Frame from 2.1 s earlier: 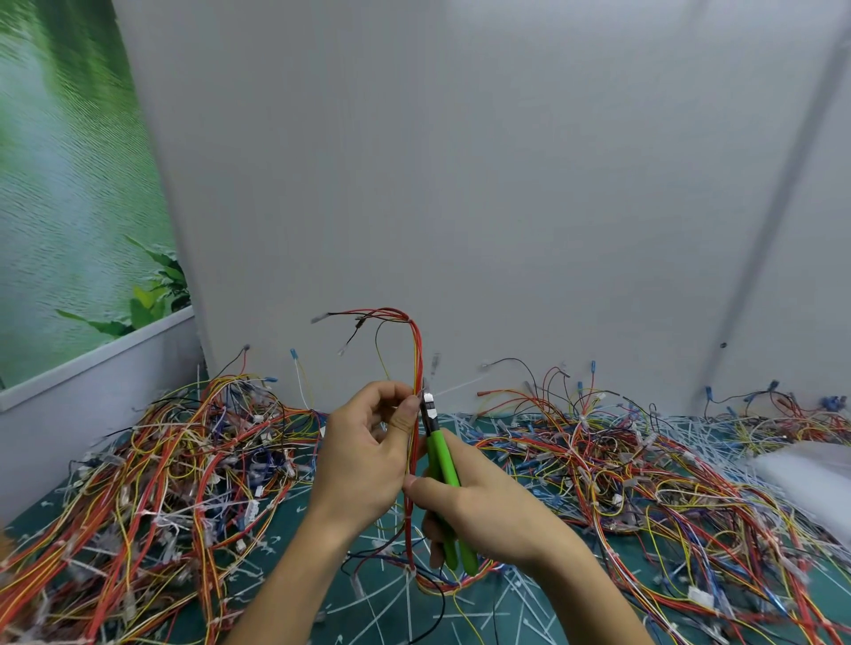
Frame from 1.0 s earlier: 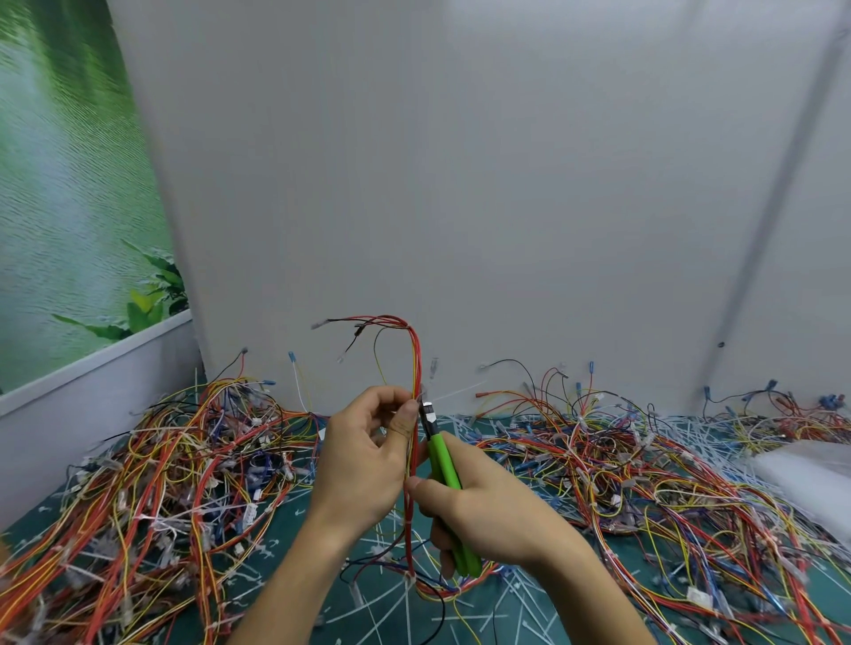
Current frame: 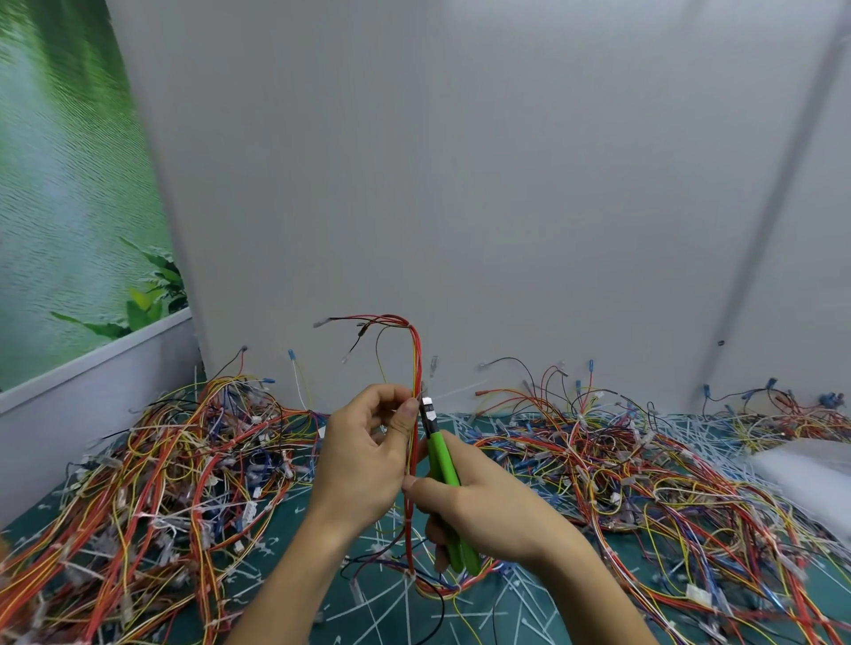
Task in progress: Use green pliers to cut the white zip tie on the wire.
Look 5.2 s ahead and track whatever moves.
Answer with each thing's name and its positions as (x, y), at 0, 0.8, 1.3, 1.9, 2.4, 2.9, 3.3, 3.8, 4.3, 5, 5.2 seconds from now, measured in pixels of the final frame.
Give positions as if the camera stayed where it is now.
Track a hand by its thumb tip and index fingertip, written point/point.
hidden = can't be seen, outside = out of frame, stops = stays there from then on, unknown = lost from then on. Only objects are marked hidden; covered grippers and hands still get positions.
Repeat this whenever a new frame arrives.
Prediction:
right hand: (400, 481)/(411, 473) (399, 482)/(412, 472) (408, 480)/(415, 475) (414, 471)/(419, 475) (413, 469)/(415, 477) (400, 470)/(407, 478) (391, 474)/(396, 471) (398, 481)/(400, 476) (406, 476)/(410, 468) (403, 477)/(411, 471) (392, 482)/(402, 468)

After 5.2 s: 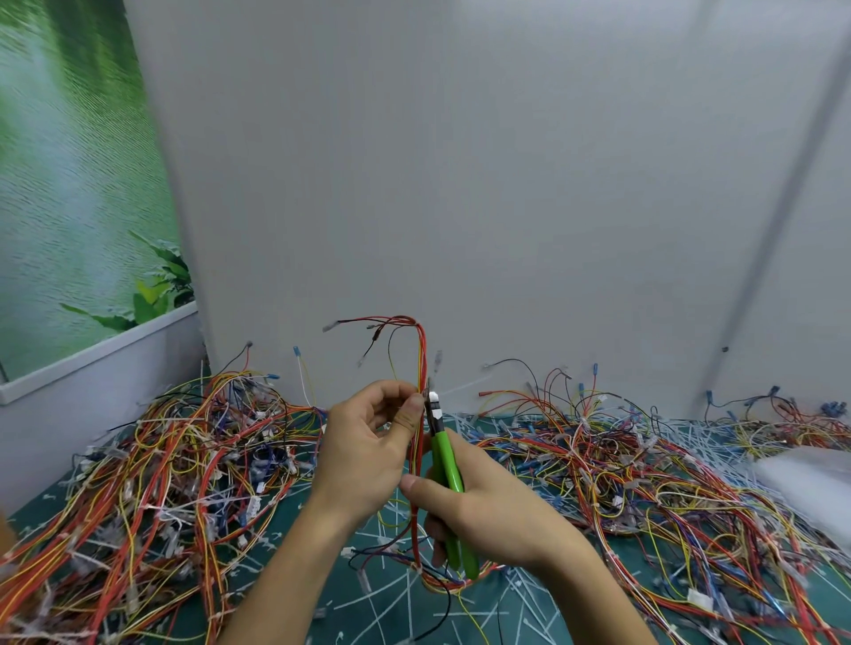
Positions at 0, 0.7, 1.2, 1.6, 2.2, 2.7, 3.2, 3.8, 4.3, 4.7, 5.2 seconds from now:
right hand: (400, 479)/(409, 466) (413, 486)/(418, 470) (413, 458)/(423, 471) (426, 456)/(418, 466) (423, 463)/(412, 463) (411, 464)/(408, 474) (410, 466)/(408, 469) (407, 470)/(417, 471) (409, 462)/(423, 473) (419, 463)/(423, 473) (416, 462)/(424, 477)

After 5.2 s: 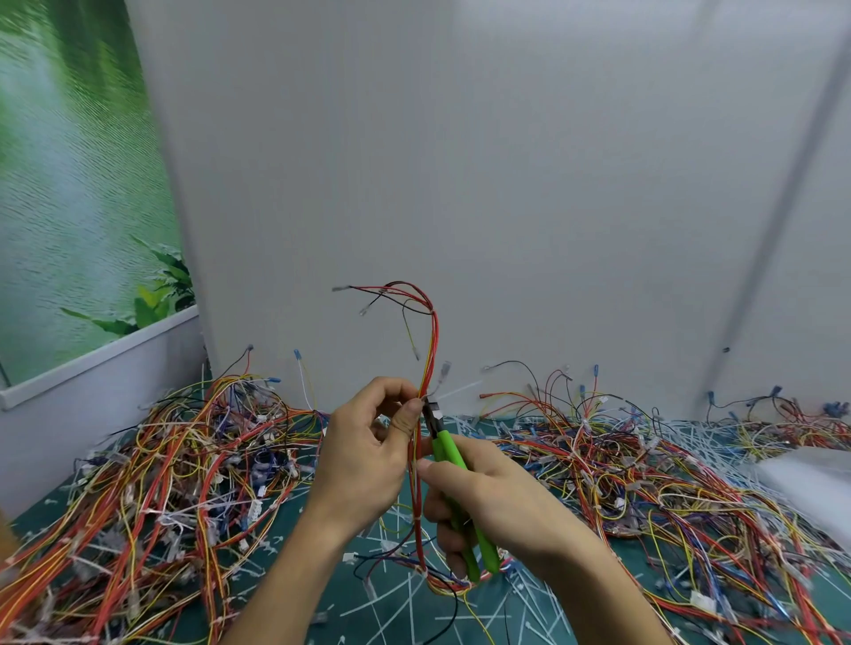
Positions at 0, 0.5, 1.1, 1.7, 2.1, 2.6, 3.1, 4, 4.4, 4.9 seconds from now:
left hand: (419, 399)/(422, 398) (416, 398)/(418, 398) (407, 394)/(411, 389) (418, 397)/(420, 398) (421, 402)/(424, 400) (422, 403)/(425, 396) (422, 409)/(425, 407) (405, 393)/(410, 384) (391, 389)/(397, 382) (401, 390)/(402, 381)
right hand: (417, 465)/(425, 480) (409, 472)/(414, 469) (407, 463)/(419, 476) (420, 464)/(424, 474) (407, 472)/(415, 477) (404, 470)/(412, 483) (415, 465)/(417, 480) (405, 453)/(413, 472) (399, 465)/(411, 475) (414, 464)/(417, 469)

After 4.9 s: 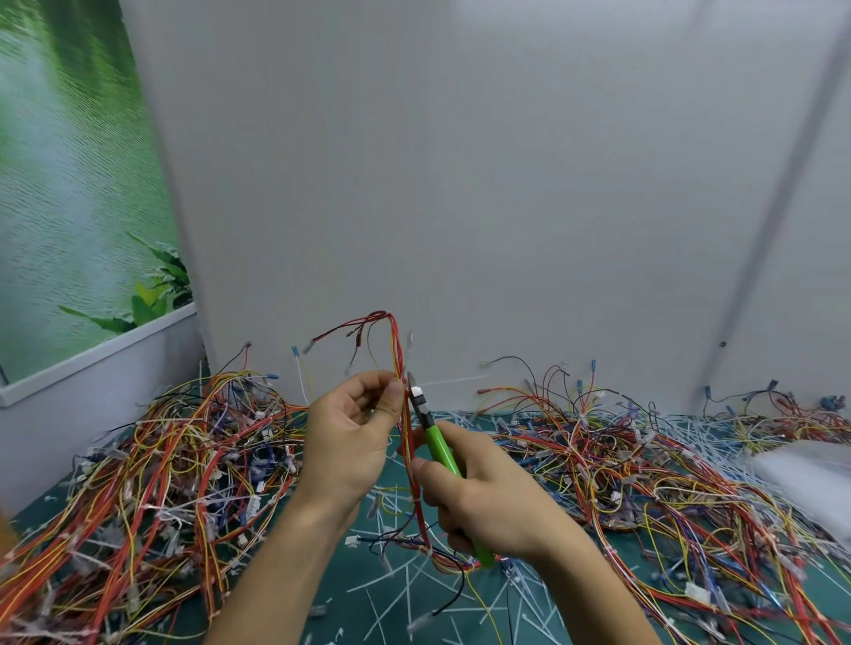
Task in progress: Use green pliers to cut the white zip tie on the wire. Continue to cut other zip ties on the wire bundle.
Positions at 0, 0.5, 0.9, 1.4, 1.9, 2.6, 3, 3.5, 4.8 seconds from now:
green-handled cutting pliers: (441, 451) (509, 412) (468, 436) (481, 422) (494, 408) (500, 406) (497, 406) (496, 406) (507, 404)
red, yellow and black wire bundle: (407, 430) (414, 435) (409, 437) (436, 433) (457, 435) (462, 439) (459, 439) (451, 435) (467, 436)
left hand: (396, 385)/(398, 376) (399, 384)/(404, 382) (390, 379)/(397, 375) (397, 379)/(396, 372) (444, 436)/(441, 434) (445, 436)/(442, 441) (445, 433)/(444, 452) (441, 429)/(444, 452) (453, 433)/(451, 426)
right hand: (410, 458)/(412, 464) (465, 407)/(459, 400) (420, 469)/(428, 436) (437, 448)/(437, 416) (447, 424)/(451, 393) (456, 431)/(454, 389) (450, 425)/(454, 390) (448, 427)/(451, 386) (460, 423)/(462, 386)

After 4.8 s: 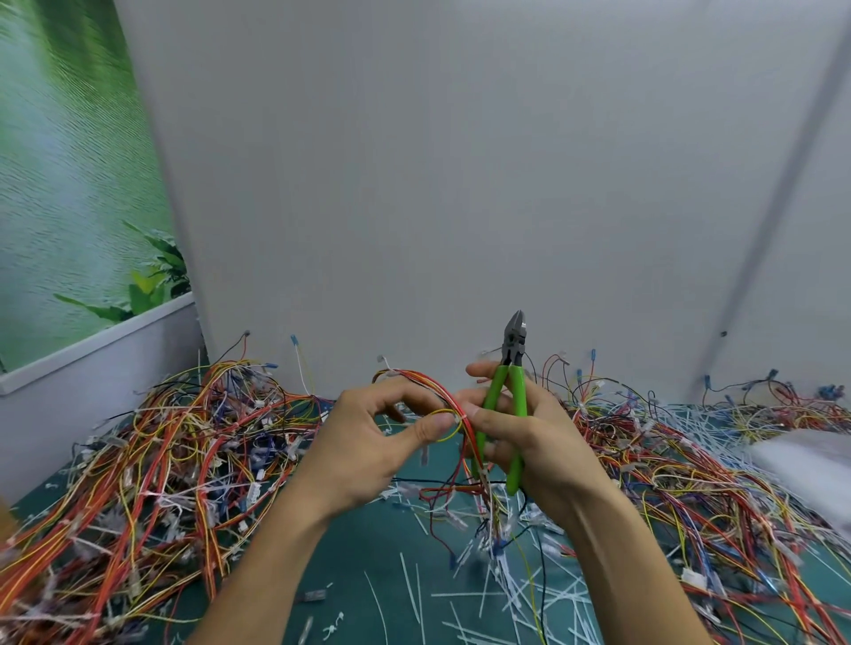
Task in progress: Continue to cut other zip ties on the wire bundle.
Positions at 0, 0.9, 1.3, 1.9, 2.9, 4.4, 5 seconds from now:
green-handled cutting pliers: (507, 391) (503, 393) (491, 400) (505, 389) (503, 389) (524, 386) (549, 401)
red, yellow and black wire bundle: (467, 423) (467, 419) (464, 417) (461, 413) (448, 413) (455, 414) (435, 409)
left hand: (453, 420)/(450, 413) (430, 431)/(439, 422) (448, 409)/(456, 416) (436, 388)/(449, 386) (444, 393)/(451, 396) (466, 410)/(457, 397) (432, 388)/(439, 371)
right hand: (460, 410)/(462, 373) (463, 406)/(456, 377) (451, 418)/(444, 377) (460, 388)/(470, 366) (451, 397)/(467, 376) (475, 391)/(494, 380) (529, 364)/(531, 373)

